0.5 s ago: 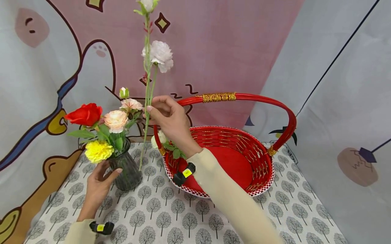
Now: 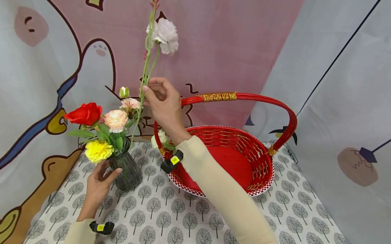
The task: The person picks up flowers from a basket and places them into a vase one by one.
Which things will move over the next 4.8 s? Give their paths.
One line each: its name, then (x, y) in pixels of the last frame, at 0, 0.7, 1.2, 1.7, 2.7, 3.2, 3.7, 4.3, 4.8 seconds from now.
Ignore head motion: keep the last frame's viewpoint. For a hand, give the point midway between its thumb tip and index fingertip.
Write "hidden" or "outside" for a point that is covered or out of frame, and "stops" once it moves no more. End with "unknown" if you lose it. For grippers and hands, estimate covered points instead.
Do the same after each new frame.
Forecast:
pale pink flower with bud: (162, 39) (151, 54) (146, 71) (148, 89) (149, 97) (148, 105) (143, 111) (141, 114) (140, 117)
right hand: (148, 85) (137, 96) (134, 109) (133, 123) (132, 122) (131, 128) (132, 132) (130, 136) (130, 140)

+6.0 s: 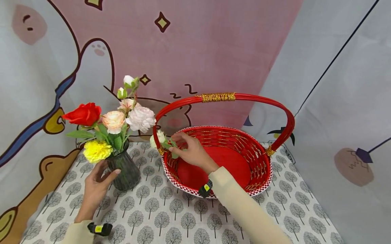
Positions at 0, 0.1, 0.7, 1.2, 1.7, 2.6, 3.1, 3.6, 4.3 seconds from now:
cream white rose: (162, 142) (162, 142) (166, 142) (163, 144) (164, 143) (171, 142) (160, 144) (145, 137) (105, 127)
right hand: (174, 144) (177, 146) (186, 156) (190, 161) (194, 155) (203, 150) (195, 153) (184, 151) (158, 143)

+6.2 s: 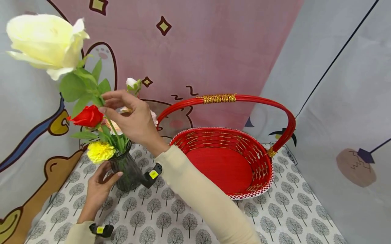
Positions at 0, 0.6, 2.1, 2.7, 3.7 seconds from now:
cream white rose: (56, 53) (90, 101) (97, 102) (98, 117) (111, 126)
right hand: (105, 104) (113, 128) (121, 137) (122, 144) (122, 148)

